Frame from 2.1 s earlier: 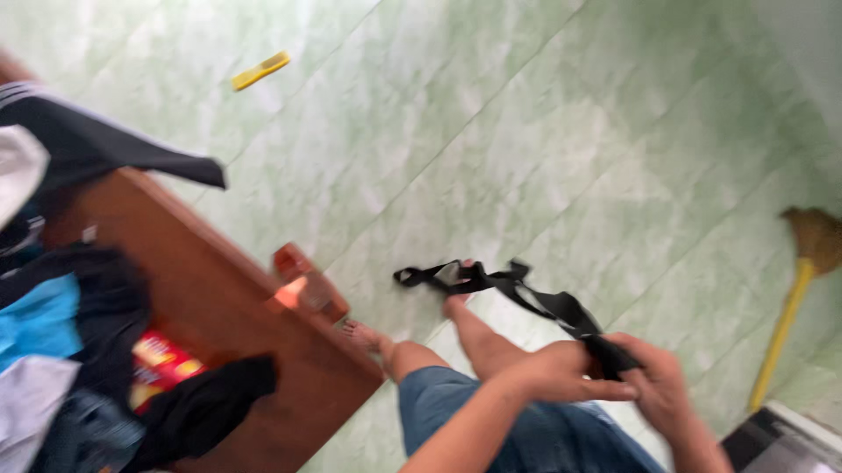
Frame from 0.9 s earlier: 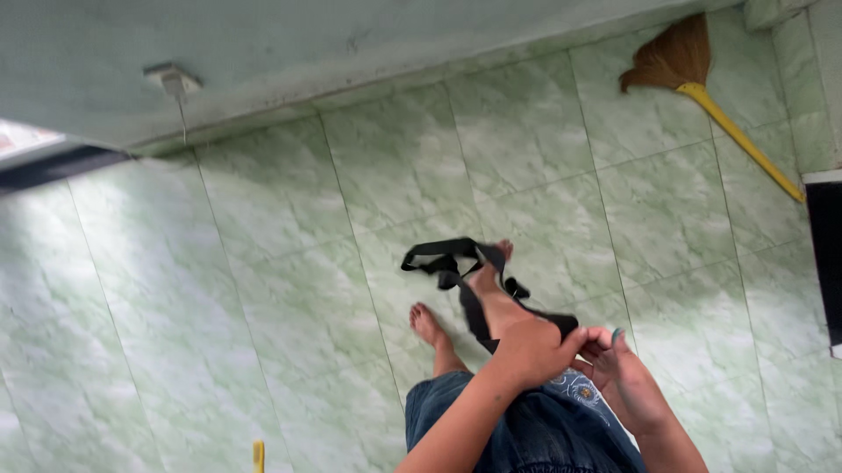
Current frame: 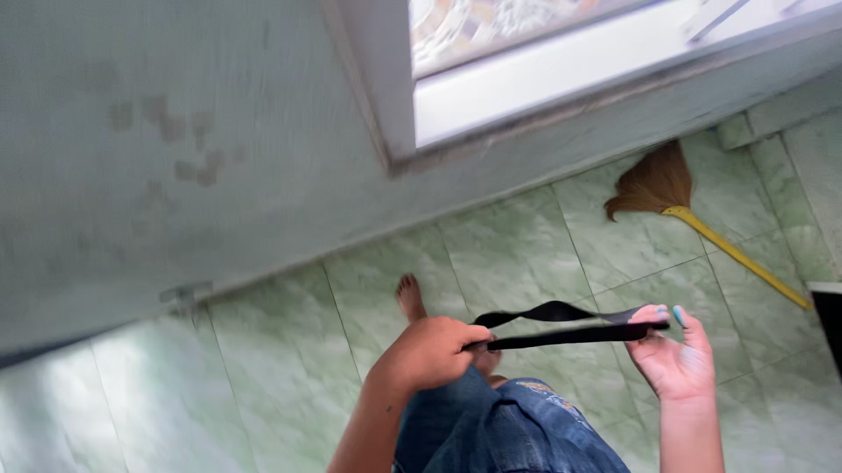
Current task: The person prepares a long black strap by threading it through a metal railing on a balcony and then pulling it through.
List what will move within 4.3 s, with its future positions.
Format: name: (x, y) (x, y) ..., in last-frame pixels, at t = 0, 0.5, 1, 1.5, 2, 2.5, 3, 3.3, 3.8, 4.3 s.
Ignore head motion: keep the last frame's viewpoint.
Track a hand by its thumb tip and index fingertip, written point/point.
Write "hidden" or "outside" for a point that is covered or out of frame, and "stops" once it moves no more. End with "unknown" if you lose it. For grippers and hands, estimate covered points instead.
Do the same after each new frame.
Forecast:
long black strap: (559, 336) (542, 263) (563, 171) (552, 195) (619, 180) (586, 193) (652, 199) (640, 219) (638, 216) (555, 188)
left hand: (470, 353)/(491, 341) (475, 253)/(485, 196) (549, 191)/(538, 181) (464, 193)/(449, 191) (642, 216)/(616, 167) (510, 184)/(499, 208) (627, 240)/(614, 168) (619, 225)/(601, 202) (648, 250)/(641, 202) (461, 169)/(473, 153)
right hand: (683, 313)/(669, 312) (652, 277)/(650, 250) (596, 172)/(598, 141) (679, 184)/(685, 179) (628, 186)/(606, 156) (691, 179)/(691, 165) (651, 174)/(641, 154) (658, 199)/(660, 156) (646, 245)/(626, 201) (681, 199)/(694, 186)

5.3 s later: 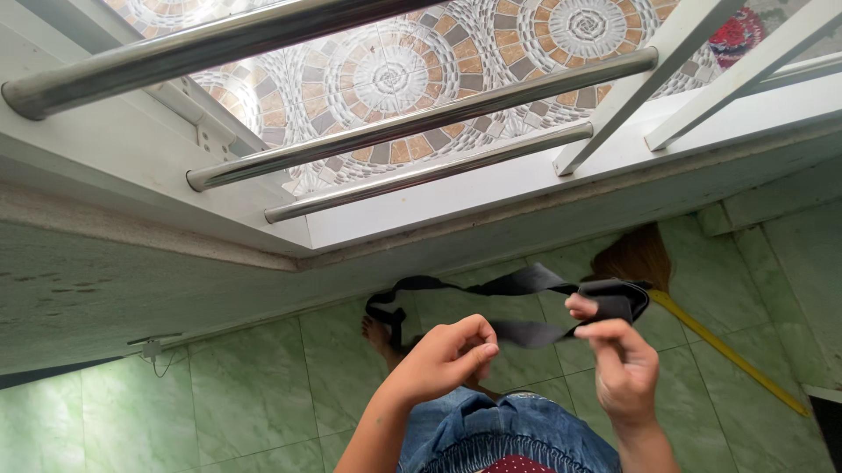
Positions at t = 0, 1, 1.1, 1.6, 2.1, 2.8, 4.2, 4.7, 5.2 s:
long black strap: (599, 302) (485, 324) (481, 321) (538, 312) (527, 348) (516, 342) (556, 333) (509, 347) (487, 315)
left hand: (498, 353)/(492, 348) (443, 290)/(470, 283) (430, 285)/(458, 289) (340, 271)/(369, 287) (485, 284)/(502, 309) (489, 328)/(481, 342) (511, 321)/(501, 343) (403, 288)/(416, 302) (507, 342)/(490, 347)
right hand: (590, 329)/(578, 327) (513, 360)/(533, 334) (532, 340)/(539, 343) (701, 284)/(683, 316) (570, 353)/(559, 314) (570, 338)/(606, 315) (649, 326)/(655, 342) (731, 327)/(741, 349) (550, 348)/(540, 330)

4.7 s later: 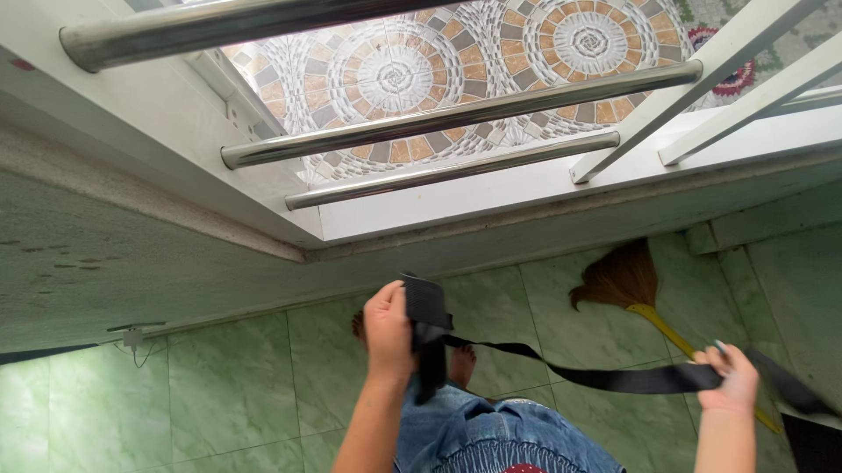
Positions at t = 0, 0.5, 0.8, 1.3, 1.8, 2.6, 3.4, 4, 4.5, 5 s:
long black strap: (507, 348) (491, 316) (520, 328) (515, 321) (555, 332) (618, 238) (534, 152) (558, 110) (510, 83) (499, 178)
left hand: (407, 285)/(419, 300) (510, 344)/(492, 348) (566, 387)/(554, 374) (561, 354)/(569, 327) (563, 336)/(540, 321) (554, 249)/(536, 230) (490, 85)/(486, 99) (491, 88)/(485, 128) (495, 95)/(486, 106) (522, 83)/(496, 146)
right hand: (720, 336)/(729, 358) (546, 351)/(536, 332) (565, 326)/(531, 296) (578, 314)/(550, 291) (571, 308)/(549, 292) (562, 305)/(597, 254) (521, 278)/(510, 229) (558, 184)/(591, 139) (558, 97)/(577, 55) (489, 195)/(523, 147)

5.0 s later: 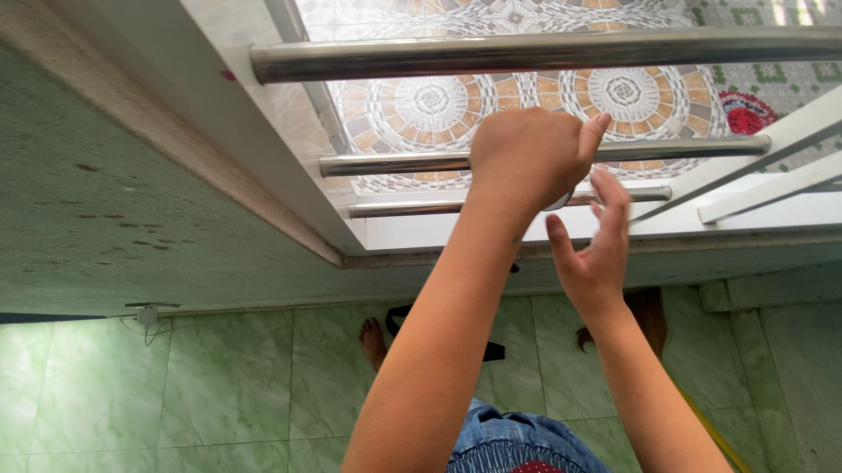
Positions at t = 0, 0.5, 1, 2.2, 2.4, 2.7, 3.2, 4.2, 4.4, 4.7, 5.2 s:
long black strap: (559, 202) (579, 211) (571, 238) (524, 247) (531, 275) (506, 337) (453, 443) outside outside outside outside
left hand: (600, 114)/(559, 171) (613, 124)/(568, 127) (587, 210)/(584, 152) (537, 337)/(568, 359) (552, 393)/(575, 411) outside outside outside outside outside outside
right hand: (547, 217)/(588, 176) (554, 248)/(562, 249) (576, 298)/(557, 315) (556, 340)/(537, 354) (538, 351)/(527, 353) (538, 406)/(521, 411) outside outside outside outside outside

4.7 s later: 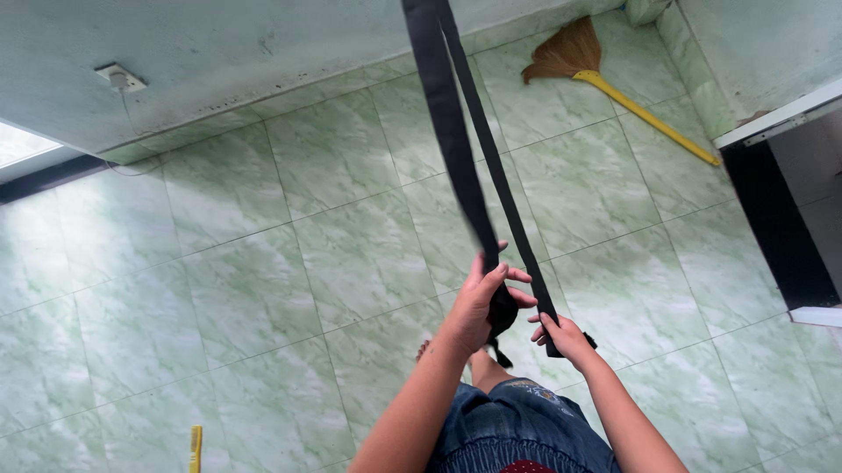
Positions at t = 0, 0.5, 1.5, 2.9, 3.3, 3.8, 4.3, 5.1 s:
long black strap: (463, 177) (483, 203) (449, 205) (464, 233) (485, 240) (505, 241) (479, 227) (456, 224)
left hand: (502, 263)/(504, 242) (517, 311)/(520, 294) (461, 289)/(498, 289) (487, 310)/(529, 312) (525, 319)/(544, 320) (538, 335)/(567, 339) (481, 278)/(519, 274) (471, 246)/(469, 247)
right hand: (542, 311)/(530, 318) (565, 351)/(552, 353) (564, 374)/(552, 377) (574, 356)/(571, 326) (557, 357)/(541, 344) (535, 357)/(544, 332) (556, 379)/(549, 381) (597, 388)/(595, 405)

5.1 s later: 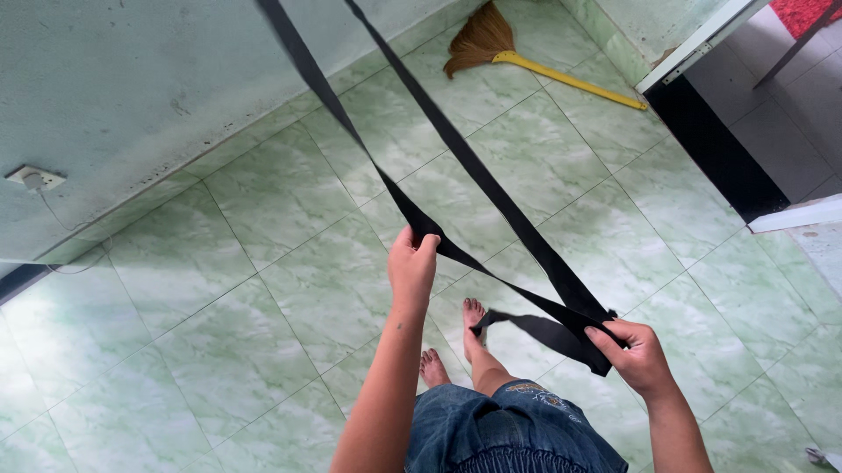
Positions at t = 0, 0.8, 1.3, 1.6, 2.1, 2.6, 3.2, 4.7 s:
long black strap: (414, 217) (439, 200) (435, 197) (418, 208) (417, 227) (440, 259) (450, 277) (467, 312)
left hand: (433, 232)/(433, 234) (498, 273)/(501, 272) (497, 276)/(492, 271) (469, 277)/(465, 281) (456, 277)/(449, 287) (473, 300)/(477, 312) (484, 313)/(485, 326) (496, 339)/(498, 352)
right hand: (590, 333)/(594, 350) (527, 354)/(526, 353) (527, 335)/(531, 304) (504, 337)/(495, 323) (481, 356)/(498, 341) (514, 374)/(523, 367) (521, 375)/(526, 383) (539, 411)/(548, 417)

